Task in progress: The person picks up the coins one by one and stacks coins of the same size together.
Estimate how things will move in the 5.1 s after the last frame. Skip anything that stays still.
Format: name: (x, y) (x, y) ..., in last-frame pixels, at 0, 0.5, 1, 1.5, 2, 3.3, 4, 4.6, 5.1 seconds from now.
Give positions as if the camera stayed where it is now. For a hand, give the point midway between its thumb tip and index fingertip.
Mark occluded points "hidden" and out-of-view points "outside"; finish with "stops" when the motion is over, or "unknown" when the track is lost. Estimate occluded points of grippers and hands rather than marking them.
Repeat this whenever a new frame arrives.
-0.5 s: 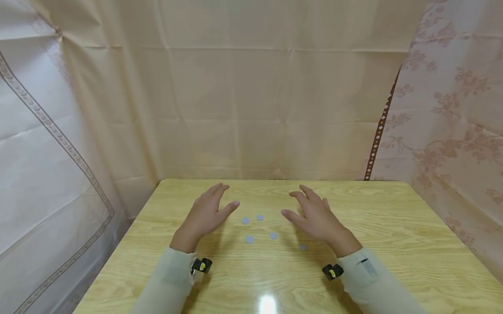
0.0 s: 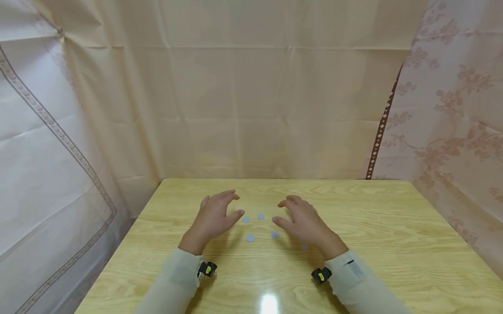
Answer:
large silver coin: (250, 238) (250, 238) (250, 238) (250, 238) (250, 238) (251, 239) (252, 242) (255, 245) (258, 251)
left hand: (242, 204) (246, 213) (246, 218) (247, 224) (249, 234) (250, 239) (251, 243) (253, 247) (256, 251)
right hand: (276, 212) (271, 220) (270, 223) (264, 228) (262, 233) (257, 239) (256, 243) (258, 246) (263, 250)

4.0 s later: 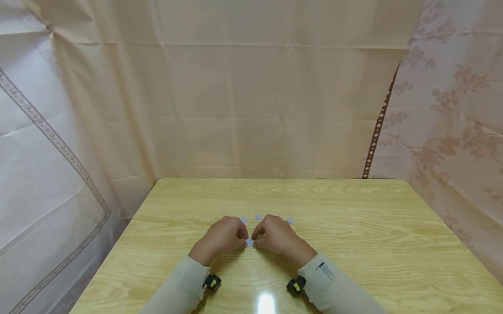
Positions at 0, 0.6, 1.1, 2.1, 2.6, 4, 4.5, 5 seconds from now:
large silver coin: (249, 242) (252, 246) (255, 251) (258, 258) stops
left hand: (248, 243) (250, 247) (252, 252) (253, 261) (253, 261) (236, 188) (241, 199) (241, 207)
right hand: (253, 243) (255, 246) (259, 251) (263, 259) stops

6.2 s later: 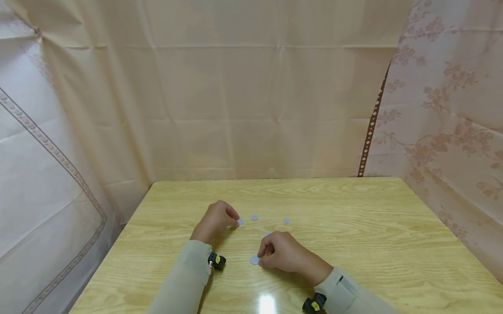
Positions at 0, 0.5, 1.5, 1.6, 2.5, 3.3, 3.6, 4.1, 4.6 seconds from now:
large silver coin: (240, 222) (240, 222) (241, 221) (241, 221) (241, 213) (241, 220) (243, 229) (247, 244) (249, 254)
left hand: (239, 223) (241, 222) (241, 221) (241, 220) (242, 211) (243, 220) (246, 230) (248, 247) (250, 257)

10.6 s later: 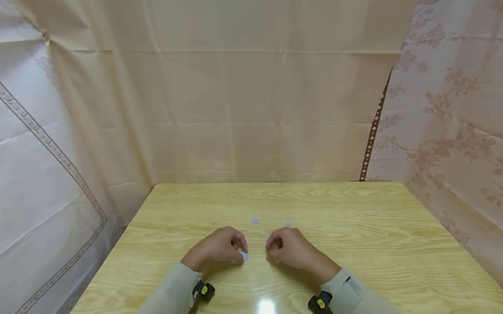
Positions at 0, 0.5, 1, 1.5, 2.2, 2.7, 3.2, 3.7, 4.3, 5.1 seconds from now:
medium silver coin: (268, 239) (268, 239) (269, 239) (271, 244) (272, 249) (273, 249) (273, 248) (272, 248) (272, 250) (267, 259)
right hand: (267, 254) (274, 245) (270, 241) (270, 247) (272, 249) (274, 249) (273, 250) (274, 250) (272, 252) (267, 261)

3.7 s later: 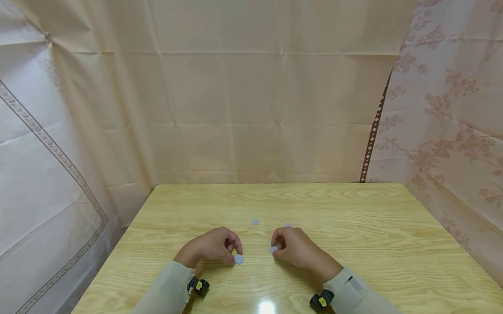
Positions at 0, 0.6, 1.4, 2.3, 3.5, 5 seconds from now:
medium silver coin: (273, 249) (272, 251) (267, 259) stops
left hand: (238, 259) (238, 259) (238, 259) (238, 261) (245, 236) (258, 224)
right hand: (274, 250) (273, 253) (267, 262) stops

